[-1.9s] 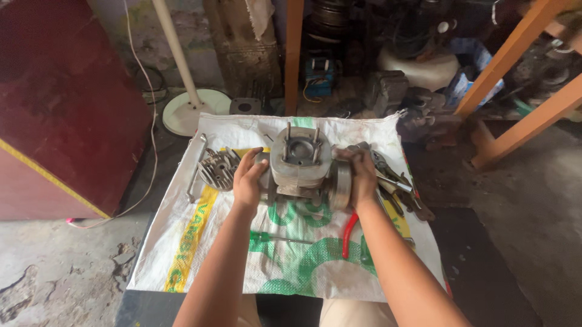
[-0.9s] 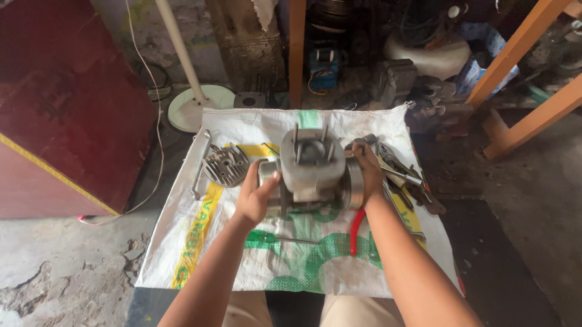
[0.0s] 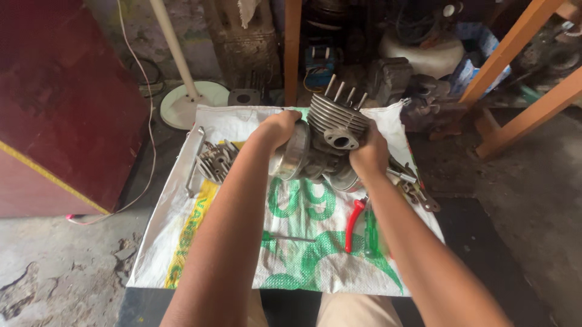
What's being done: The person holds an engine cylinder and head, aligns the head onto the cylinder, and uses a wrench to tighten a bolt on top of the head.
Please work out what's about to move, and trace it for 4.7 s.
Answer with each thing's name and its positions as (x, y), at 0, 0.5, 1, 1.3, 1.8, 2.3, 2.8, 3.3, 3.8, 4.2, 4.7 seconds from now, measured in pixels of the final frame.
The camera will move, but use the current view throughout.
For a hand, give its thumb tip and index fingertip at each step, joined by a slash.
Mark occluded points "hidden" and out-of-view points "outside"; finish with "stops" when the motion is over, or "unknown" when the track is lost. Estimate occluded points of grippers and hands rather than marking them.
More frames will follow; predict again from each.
engine cylinder block with crankcase: (326, 145) (328, 137) (327, 137) (320, 145) (305, 157) (309, 165) (311, 165) (308, 164) (309, 177) (316, 175) (305, 161)
finned cylinder head: (216, 162) (216, 162) (216, 162) (216, 162) (216, 162) (222, 162) (226, 158) (223, 128) (317, 126) (317, 122) (308, 99)
left hand: (296, 112)/(292, 121) (318, 165)/(291, 106) (304, 176)/(297, 116) (293, 194)/(282, 129) (272, 206)/(264, 148) (230, 158)/(206, 135) (244, 181)/(213, 144) (243, 144)/(203, 110) (330, 155)/(306, 81) (340, 158)/(298, 90) (326, 125)/(294, 67)
right hand: (359, 138)/(365, 126) (348, 131)/(355, 115) (348, 129)/(350, 113) (351, 134)/(342, 130) (342, 132)/(341, 133) (345, 132)/(344, 136) (346, 133)/(344, 137) (345, 131)/(343, 135) (347, 132)/(347, 136) (347, 131)/(345, 133) (344, 141)/(350, 142)

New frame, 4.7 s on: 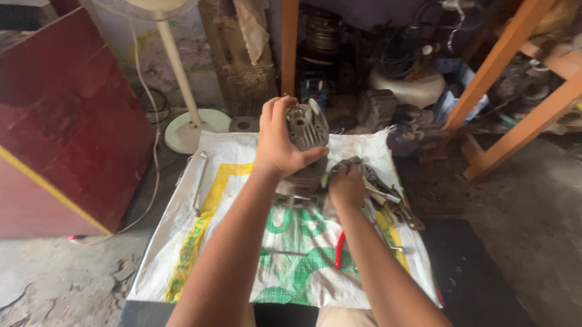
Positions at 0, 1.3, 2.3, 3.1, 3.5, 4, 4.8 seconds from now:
finned cylinder head: (305, 127) (301, 129) (295, 132) (296, 131) (297, 133) (295, 134) (301, 133)
left hand: (322, 150)/(293, 100) (318, 139)/(291, 111) (312, 133)/(278, 112) (313, 140)/(285, 110) (303, 148)/(283, 118) (292, 156)/(283, 119) (292, 158)/(292, 112)
right hand: (342, 165)/(347, 166) (347, 164)/(347, 165) (321, 143)/(317, 127) (321, 149)/(317, 144) stops

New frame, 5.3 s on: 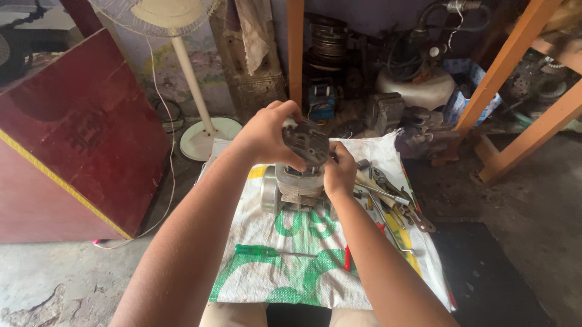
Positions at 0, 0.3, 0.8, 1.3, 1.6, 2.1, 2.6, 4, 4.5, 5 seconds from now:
engine cylinder block with crankcase: (298, 188) (297, 186) (299, 184) (299, 181) (300, 182) (299, 182) (301, 184) (305, 200) stops
finned cylinder head: (305, 144) (302, 139) (295, 149) (297, 137) (301, 143) (304, 126) (306, 140) (304, 155) (307, 158) (306, 165)
left hand: (297, 170)/(298, 123) (304, 165)/(285, 106) (320, 142)/(276, 121) (321, 131)/(283, 127) (323, 135)/(285, 130) (328, 115)/(288, 112) (336, 128)/(295, 124) (289, 133)/(292, 133) (292, 135)/(293, 133) (292, 146)/(285, 137)
right hand: (321, 152)/(320, 150) (323, 155)/(321, 151) (325, 154)/(322, 150) (324, 154)/(321, 149) (323, 154)/(320, 149) (323, 153)/(321, 148) (323, 153)/(322, 149) (324, 144)/(321, 143) (335, 145)/(327, 129) (331, 153)/(323, 136)

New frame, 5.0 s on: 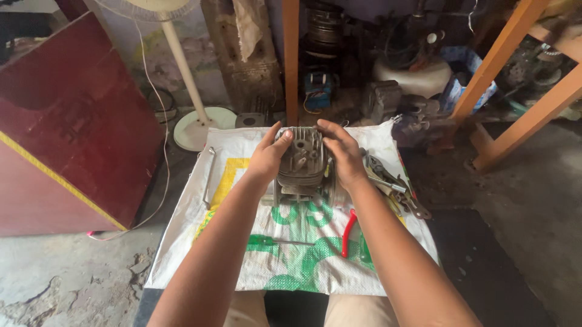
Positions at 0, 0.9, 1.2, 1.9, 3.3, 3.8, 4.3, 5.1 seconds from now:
bent flat metal bracket: hidden hidden hidden hidden (381, 171) (351, 115) (327, 127) (308, 116)
chrome socket wrench: (387, 184) (372, 182) (360, 179) (371, 182) (363, 196) stops
right hand: (327, 140)/(319, 124) (390, 198)/(381, 190) (362, 192)/(358, 181) (389, 189)/(391, 179) (380, 178)/(378, 166) (377, 90)/(371, 87) (338, 111)/(342, 97) (317, 105)/(313, 86)

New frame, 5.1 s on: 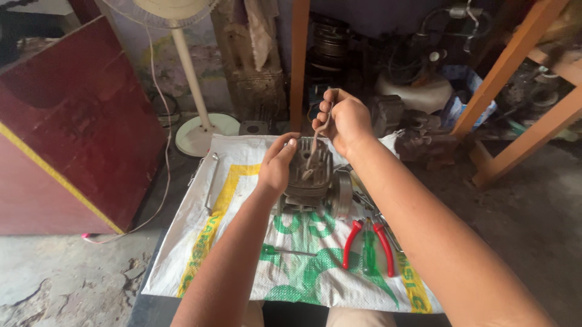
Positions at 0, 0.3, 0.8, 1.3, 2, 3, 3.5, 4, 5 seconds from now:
bent flat metal bracket: (321, 127) (301, 124) (297, 126) stops
flat brown metal bracket: (410, 228) (410, 228) (410, 228) (410, 228) (410, 228) (410, 228) (420, 216) (386, 120) (359, 149)
left hand: (292, 141)/(300, 137) (278, 137)/(295, 136) (278, 139)/(291, 137) (269, 144)/(288, 139) (276, 142)/(288, 139) (288, 147)/(279, 131) (289, 146)/(283, 134) (290, 145)/(286, 134) (290, 145)/(288, 141)
right hand: (330, 118)/(328, 98) (308, 114)/(302, 95) (303, 113)/(299, 95) (302, 114)/(298, 93) (296, 116)/(289, 104) (398, 209)/(394, 199) (401, 217)/(404, 197) (375, 128)/(347, 124) (341, 133)/(341, 127)

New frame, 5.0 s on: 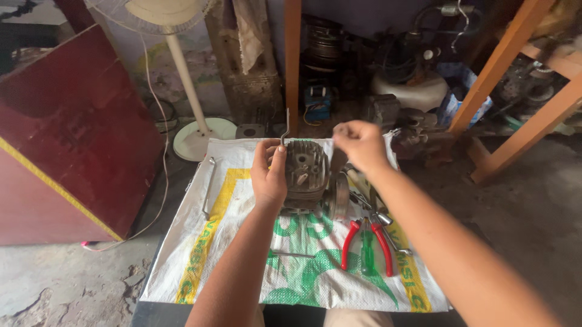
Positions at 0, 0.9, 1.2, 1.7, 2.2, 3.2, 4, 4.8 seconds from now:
flat brown metal bracket: (339, 153) (316, 138) (326, 139) (323, 159) (324, 159) (325, 160) (324, 139) (317, 145)
right hand: (333, 134)/(333, 129) (328, 105)/(321, 104) (331, 125)/(327, 121) (329, 141)/(326, 154) (311, 141)/(319, 162) (322, 161)/(322, 157) (328, 101)/(322, 106) (315, 107)/(311, 114)

